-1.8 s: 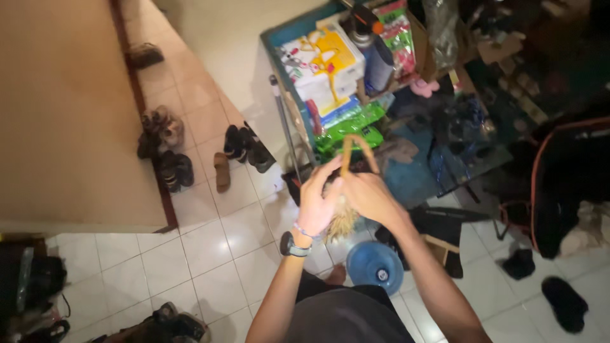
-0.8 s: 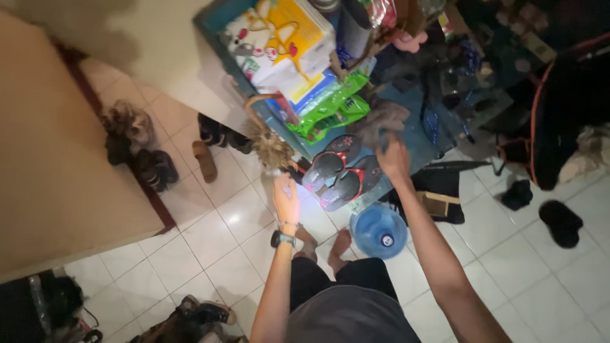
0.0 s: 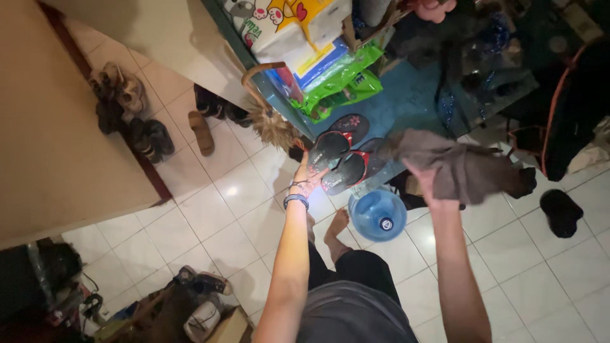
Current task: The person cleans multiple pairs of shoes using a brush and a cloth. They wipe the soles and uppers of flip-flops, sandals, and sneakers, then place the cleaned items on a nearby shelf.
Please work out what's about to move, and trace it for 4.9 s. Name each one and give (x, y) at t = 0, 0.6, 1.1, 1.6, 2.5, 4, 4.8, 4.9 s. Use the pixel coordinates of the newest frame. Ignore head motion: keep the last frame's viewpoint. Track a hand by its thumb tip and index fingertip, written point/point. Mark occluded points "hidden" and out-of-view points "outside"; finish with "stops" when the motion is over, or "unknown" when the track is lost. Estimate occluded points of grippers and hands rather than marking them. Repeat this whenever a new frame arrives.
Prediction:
gray cleaning cloth: (454, 167) (369, 206) (375, 259) (393, 225) (259, 234) (266, 321) (318, 285) (310, 306)
black flip-flop with red strap: (336, 143) (353, 143) (342, 127) (354, 172) (284, 230) (254, 208) (281, 206) (280, 205)
left hand: (305, 151)/(316, 164) (348, 214)/(346, 172) (355, 196)/(344, 159) (369, 225)/(354, 182) (276, 309)/(255, 262) (246, 244)/(256, 219) (253, 232)/(276, 214) (250, 235)/(273, 214)
right hand: (443, 157)/(429, 139) (367, 195)/(378, 171) (376, 240)/(379, 220) (390, 201)/(400, 177) (288, 204)/(285, 186) (284, 305)/(271, 292) (344, 275)/(334, 248) (330, 294)/(323, 262)

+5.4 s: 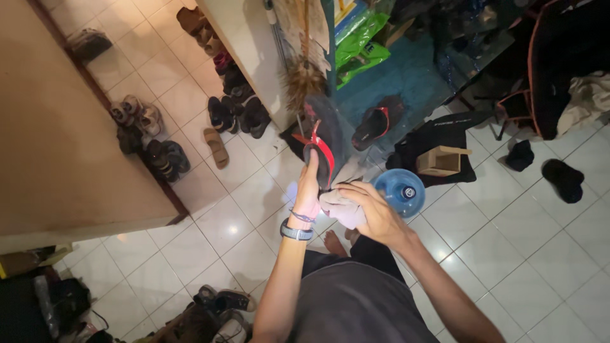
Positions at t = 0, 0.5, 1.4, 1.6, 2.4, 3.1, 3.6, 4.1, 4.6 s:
gray cleaning cloth: (345, 202) (355, 105) (360, 130) (344, 145) (383, 152) (346, 156) (425, 154) (430, 67) (427, 67)
black flip-flop with red strap: (323, 143) (337, 185) (323, 188) (332, 194) (343, 178) (335, 175) (342, 155) (360, 111) (376, 72)
black flip-flop with red strap: (378, 121) (378, 121) (378, 121) (378, 121) (378, 121) (378, 121) (378, 121) (378, 121) (386, 108)
left hand: (311, 153)/(327, 150) (333, 163)/(346, 167) (321, 170)/(324, 158) (336, 182)/(335, 165) (325, 177)/(335, 158) (324, 162)/(333, 166) (312, 160)/(334, 158) (320, 143)/(342, 140) (351, 107)/(341, 112)
right hand: (347, 217)/(341, 191) (353, 111)/(355, 84) (354, 130)/(348, 108) (345, 153)/(339, 136) (378, 157)/(386, 140) (351, 175)/(339, 152) (433, 144)/(439, 130) (418, 86)/(428, 55) (380, 130)/(389, 126)

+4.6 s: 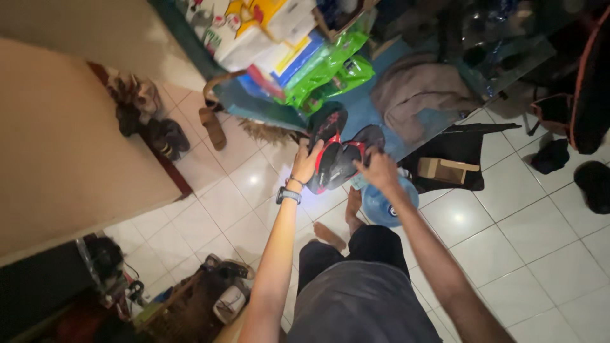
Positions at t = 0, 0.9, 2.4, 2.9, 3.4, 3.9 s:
gray cleaning cloth: (419, 95) (419, 95) (346, 172) (339, 196) (364, 207) (387, 210)
black flip-flop with red strap: (324, 145) (342, 135) stops
black flip-flop with red strap: (354, 155) (359, 153) (332, 112) (326, 106) (324, 131) (327, 129)
left hand: (320, 142)/(313, 141) (342, 154)/(357, 163) (319, 141)/(309, 116) (313, 130)/(311, 111) (305, 137)/(320, 119) (294, 138)/(326, 121)
right hand: (356, 162)/(368, 156) (378, 160)/(373, 157) (352, 193)/(349, 167) (346, 207)/(333, 178) (364, 219)/(363, 192) (390, 206)/(397, 182)

